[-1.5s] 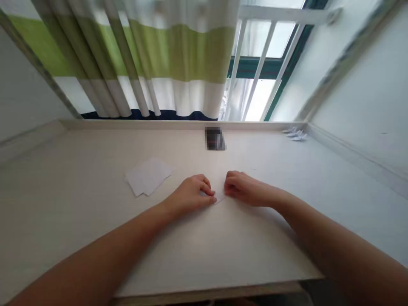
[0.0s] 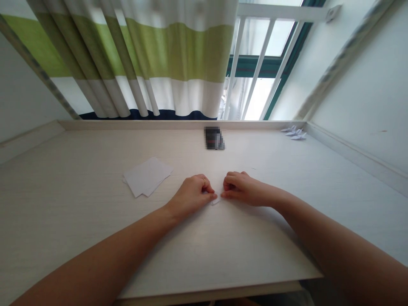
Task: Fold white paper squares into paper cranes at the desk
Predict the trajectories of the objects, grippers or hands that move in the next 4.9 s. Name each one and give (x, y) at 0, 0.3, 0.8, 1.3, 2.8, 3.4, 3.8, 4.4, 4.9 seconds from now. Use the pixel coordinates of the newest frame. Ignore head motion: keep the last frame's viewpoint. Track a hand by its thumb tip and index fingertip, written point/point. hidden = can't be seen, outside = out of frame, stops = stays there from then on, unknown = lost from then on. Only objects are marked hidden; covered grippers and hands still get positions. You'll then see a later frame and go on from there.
left hand: (217, 194)/(214, 197) (216, 195)/(214, 197) (222, 196)/(212, 196) (224, 199)/(213, 194) (220, 200)/(213, 198) (220, 200)/(213, 198) (217, 200)/(214, 198) (210, 191)/(213, 180) (215, 193)/(215, 185)
right hand: (222, 193)/(229, 194) (220, 194)/(228, 194) (219, 193)/(228, 193) (220, 194)/(229, 194) (226, 194)/(228, 192) (219, 194)/(227, 192) (226, 197)/(227, 195) (221, 196)/(223, 201) (220, 190)/(216, 187)

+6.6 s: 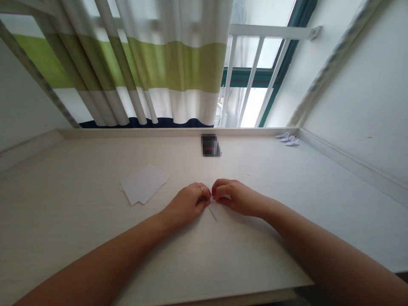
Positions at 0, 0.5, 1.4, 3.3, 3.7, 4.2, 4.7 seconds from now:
partly folded white paper crane: (212, 203) (212, 205) (213, 207) (213, 205) (212, 203) (207, 188) (207, 184)
left hand: (207, 200)/(211, 204) (209, 206)/(214, 209) (210, 212)/(215, 209) (208, 208)/(211, 212) (210, 206)/(211, 205) (215, 197)/(205, 181) (209, 187)/(202, 174)
right hand: (219, 199)/(216, 205) (223, 202)/(217, 210) (220, 204)/(210, 206) (220, 206)/(213, 206) (215, 197)/(209, 201) (216, 188)/(211, 193) (211, 193)/(210, 181)

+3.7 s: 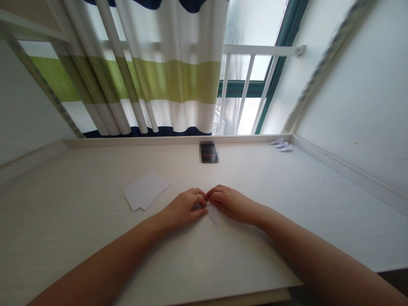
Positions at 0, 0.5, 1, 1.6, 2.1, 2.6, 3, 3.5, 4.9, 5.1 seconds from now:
partly folded white paper crane: (210, 207) (205, 194) (204, 190) (206, 192) (210, 197) (205, 186) (206, 187) (205, 187) (208, 190) (210, 189)
left hand: (207, 210)/(209, 210) (212, 201)/(203, 187) (206, 192)/(201, 181) (204, 190)/(201, 180) (214, 205)/(206, 188) (206, 191)/(195, 182) (206, 191)/(196, 182) (208, 192)/(197, 182) (201, 184)/(200, 181) (202, 183)/(202, 182)
right hand: (212, 202)/(207, 206) (213, 194)/(209, 198) (208, 198)/(208, 187) (213, 187)/(212, 190) (213, 187)/(215, 192) (213, 192)/(214, 176) (214, 191)/(217, 182) (215, 190)/(216, 185) (217, 196)/(204, 192) (218, 195)/(205, 192)

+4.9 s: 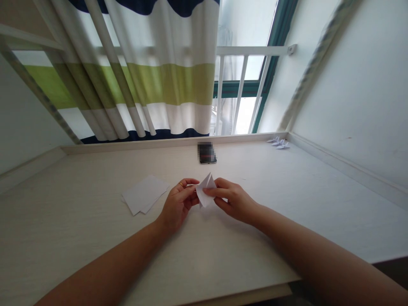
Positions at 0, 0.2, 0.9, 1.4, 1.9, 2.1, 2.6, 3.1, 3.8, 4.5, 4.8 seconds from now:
partly folded white paper crane: (206, 190) (208, 190) (208, 192) (207, 192) (203, 184) (202, 184) (201, 187) (199, 187) stops
right hand: (215, 196)/(203, 193) (216, 195)/(203, 193) (214, 197)/(204, 197) (217, 200)/(205, 200) (206, 196)/(204, 193) (208, 193)/(205, 194) (210, 190)/(216, 190) (210, 189)/(215, 192) (213, 189)/(221, 189) (210, 185)/(209, 194) (210, 185)/(209, 194)

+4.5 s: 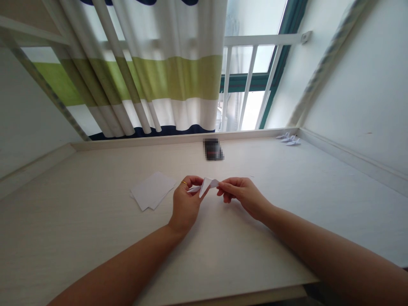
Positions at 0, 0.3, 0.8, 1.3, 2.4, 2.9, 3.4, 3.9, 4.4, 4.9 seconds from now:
partly folded white paper crane: (207, 184) (206, 184) (206, 183) (204, 182) (209, 187) (208, 188) (213, 191) (212, 191) (211, 191) (210, 188)
left hand: (211, 184)/(203, 182) (211, 184)/(202, 181) (211, 184)/(201, 180) (208, 182)/(198, 179) (216, 192)/(206, 181) (215, 197)/(206, 184) (216, 193)/(208, 185) (218, 192)/(211, 186) (219, 193)/(214, 186) (214, 185)/(210, 180)
right hand: (219, 183)/(218, 191) (219, 183)/(218, 191) (219, 184)/(220, 194) (221, 180)/(222, 191) (219, 194)/(222, 202) (218, 193)/(223, 195) (219, 200)/(221, 199) (221, 193)/(223, 201) (221, 193)/(223, 197) (221, 195)/(212, 181)

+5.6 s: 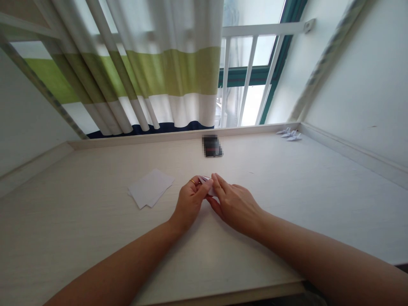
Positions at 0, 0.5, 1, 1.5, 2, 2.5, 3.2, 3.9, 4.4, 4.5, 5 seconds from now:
partly folded white paper crane: (210, 187) (212, 192) (211, 193) stops
left hand: (211, 180)/(212, 183) (212, 180)/(212, 187) (212, 183)/(211, 179) (216, 187)/(213, 182) (214, 185)/(214, 184) (213, 183)/(211, 186) (207, 177)/(211, 182) (210, 180)/(209, 182) (210, 180)/(209, 181) (210, 180)/(208, 181) (207, 178)/(207, 181)
right hand: (210, 196)/(209, 178) (214, 184)/(210, 187) (213, 187)/(212, 194) stops

